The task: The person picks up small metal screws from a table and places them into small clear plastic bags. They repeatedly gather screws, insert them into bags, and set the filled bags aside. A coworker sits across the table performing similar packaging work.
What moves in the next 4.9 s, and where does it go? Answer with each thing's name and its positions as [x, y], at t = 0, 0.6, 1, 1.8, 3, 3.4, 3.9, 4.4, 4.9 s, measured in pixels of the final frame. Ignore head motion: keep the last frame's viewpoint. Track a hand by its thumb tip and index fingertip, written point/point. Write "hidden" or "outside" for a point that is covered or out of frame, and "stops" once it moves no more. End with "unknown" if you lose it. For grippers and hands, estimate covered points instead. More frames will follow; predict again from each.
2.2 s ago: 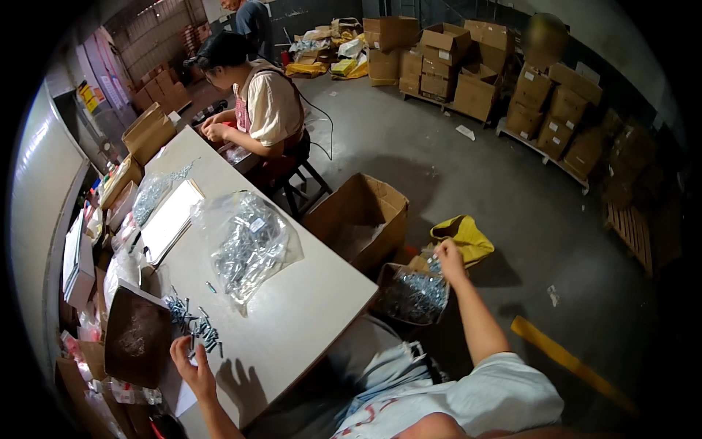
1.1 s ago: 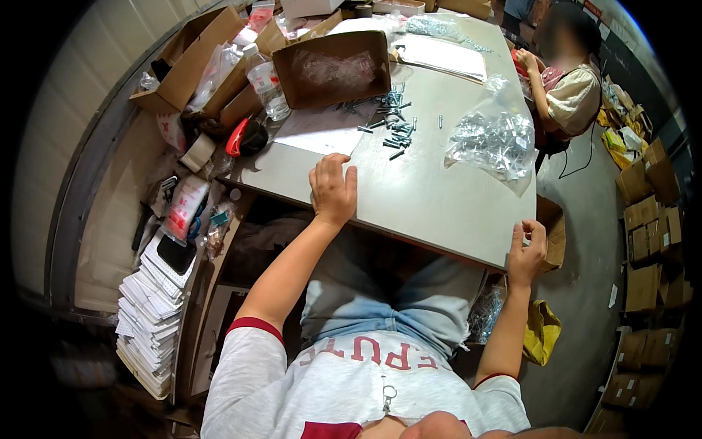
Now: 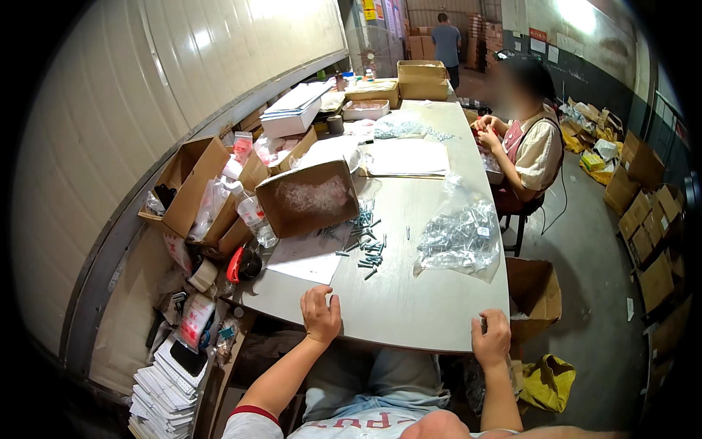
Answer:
small clear plastic bag: hidden hidden hidden [359, 219] [403, 258] [404, 265] [397, 255] [374, 241] [363, 226]
left hand: [334, 298]/[330, 290] [333, 299]/[328, 289] [353, 289]/[347, 270] [360, 222]/[358, 218] [403, 261]/[401, 261] [400, 267]/[397, 270] [388, 235]/[398, 252] [389, 242]/[377, 222] [371, 227]/[362, 222]
right hand: [476, 321]/[484, 315] [475, 320]/[482, 314] [475, 318]/[482, 312] [468, 306]/[471, 303] [408, 263]/[408, 253] [412, 265]/[403, 258] [402, 271]/[391, 258] [416, 256]/[397, 250] [416, 235]/[409, 223]

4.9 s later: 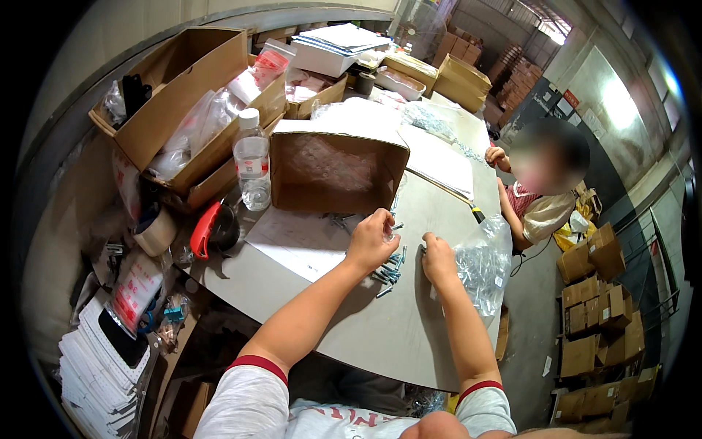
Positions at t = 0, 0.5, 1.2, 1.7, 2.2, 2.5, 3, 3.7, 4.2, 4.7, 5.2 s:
small clear plastic bag: [389, 229] [391, 230] [397, 237] [385, 221] [407, 240] [392, 232] [385, 226] [397, 239] [410, 259] [422, 287] [423, 290]
bunch of metal screws: hidden hidden hidden [391, 251] [415, 234] hidden hidden hidden hidden hidden hidden
bunch of metal screws: hidden hidden hidden hidden hidden hidden [393, 252] [427, 241] [414, 257] hidden hidden
left hand: [399, 235]/[389, 224] [400, 234]/[390, 224] [408, 251]/[403, 240] [398, 226]/[389, 217] [408, 253]/[406, 242] [407, 240]/[400, 229] [395, 231]/[387, 221] [408, 250]/[403, 237] [426, 277]/[425, 262] [431, 299]/[432, 285] [429, 300]/[432, 283]
right hand: [427, 253]/[425, 237] [411, 262]/[403, 253] [411, 234]/[417, 215] [399, 264]/[396, 252] [410, 242]/[419, 228] [407, 234]/[410, 230] [398, 256]/[397, 245] [421, 250]/[422, 239] [414, 267]/[423, 247] [465, 303]/[466, 300] [462, 294]/[466, 289]

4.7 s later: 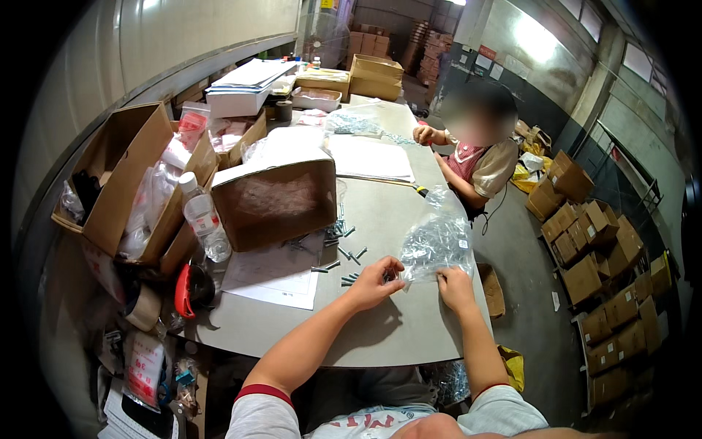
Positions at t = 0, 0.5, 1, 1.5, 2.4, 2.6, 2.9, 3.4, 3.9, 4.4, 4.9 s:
small clear plastic bag: [391, 277] [394, 278] [399, 287] [385, 312] [398, 300] [405, 292] [404, 289] [401, 289] [400, 296] [444, 302] hidden
thin metal hex key: hidden [433, 261] [415, 282] hidden hidden hidden hidden hidden hidden hidden hidden
left hand: [403, 283]/[399, 271] [402, 285]/[399, 270] [408, 296]/[408, 277] [404, 287]/[411, 288] [403, 286]/[407, 276] [401, 304]/[407, 280] [400, 299]/[405, 281] [397, 284]/[401, 280] [400, 288]/[398, 290] [385, 266]/[386, 262] [371, 258]/[370, 252]
right hand: [440, 276]/[440, 272] [434, 269]/[436, 263] [429, 283]/[428, 277] [401, 289]/[402, 282] [410, 287]/[410, 285] [419, 276]/[417, 279] [417, 276]/[414, 278] [414, 283]/[410, 282] [406, 294]/[408, 290] [459, 294]/[456, 294] [498, 331]/[500, 333]

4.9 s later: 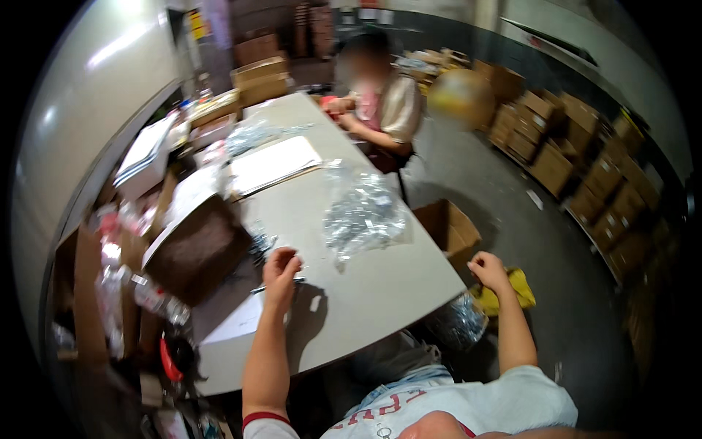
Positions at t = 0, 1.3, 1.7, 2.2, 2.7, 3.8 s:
small clear plastic bag: hidden [244, 248] [280, 246] [294, 250] [304, 259] [293, 258]
left hand: [298, 258]/[296, 252] [244, 245]/[254, 240] [276, 244]/[276, 245] [287, 251]/[293, 252] [302, 260]/[305, 262] [276, 246]/[283, 255]
right hand: [470, 265]/[474, 265] [256, 248]/[246, 246] [380, 161]/[379, 146] [313, 249]/[308, 235] [309, 264]/[304, 253] [309, 280]/[295, 267]

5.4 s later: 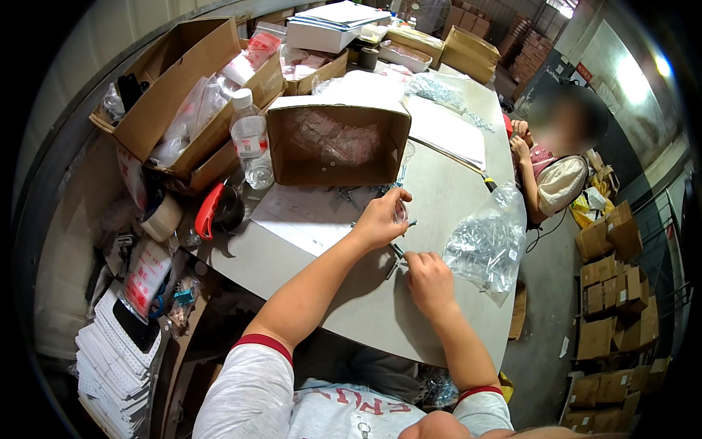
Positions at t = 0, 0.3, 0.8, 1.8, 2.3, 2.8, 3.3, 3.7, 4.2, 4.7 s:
small clear plastic bag: [400, 212] [406, 215] [405, 216] [406, 217] [385, 190] [408, 214] [363, 180] [359, 178] [360, 179] [400, 202]
bunch of metal screws: [397, 264] [402, 272] [413, 256] hidden hidden hidden hidden hidden hidden hidden
bunch of metal screws: [396, 249] [396, 249] [396, 249] [396, 249] [398, 225] [426, 205] hidden hidden hidden hidden
bunch of metal screws: hidden hidden hidden hidden hidden hidden [397, 203] [396, 198] [394, 209] [428, 218]
left hand: [405, 221]/[406, 201] [411, 226]/[412, 207] [410, 229]/[410, 212] [421, 225]/[420, 213] [401, 192]/[393, 177] [421, 226]/[418, 212] [379, 173]/[367, 165] [374, 172]/[358, 162] [375, 172]/[362, 164] [413, 210]/[407, 194]
right hand: [411, 272]/[411, 265] [410, 276]/[411, 274] [422, 258]/[420, 253] [431, 241]/[433, 232] [406, 231]/[410, 228] [424, 211]/[433, 208] [411, 220]/[403, 210] [408, 212]/[405, 206] [392, 219]/[395, 210] [426, 225]/[430, 214]

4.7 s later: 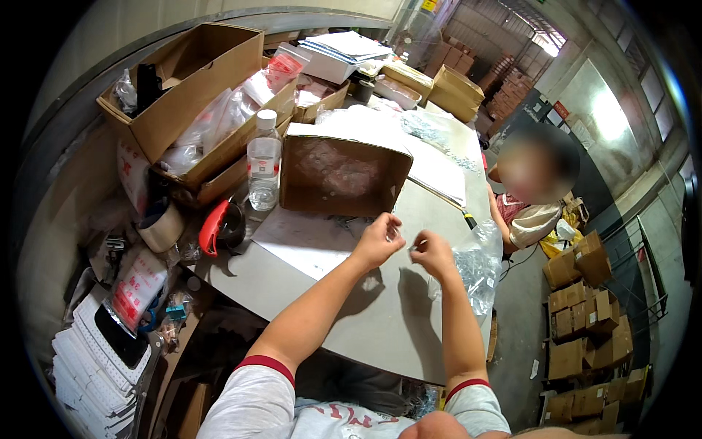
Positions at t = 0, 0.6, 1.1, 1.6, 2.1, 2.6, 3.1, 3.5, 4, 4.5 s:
small clear plastic bag: [392, 233] [408, 258] [407, 261] [418, 285] [405, 301] [402, 303] [413, 298] [415, 294] [518, 361] hidden
left hand: [403, 241]/[399, 226] [422, 271]/[422, 255] [419, 274]/[419, 253] [424, 303]/[431, 276] [420, 311]/[434, 286] [422, 302]/[431, 279] [422, 285]/[419, 288] [419, 280]/[418, 284] [407, 260]/[409, 256] [376, 220]/[373, 214]
right hand: [413, 255]/[416, 245] [457, 292]/[458, 292] [451, 285]/[455, 280] [459, 290]/[457, 284] [429, 288]/[430, 284] [414, 303]/[414, 296] [422, 292]/[425, 290] [426, 299]/[428, 303] [521, 363]/[520, 367] [469, 340]/[472, 341]

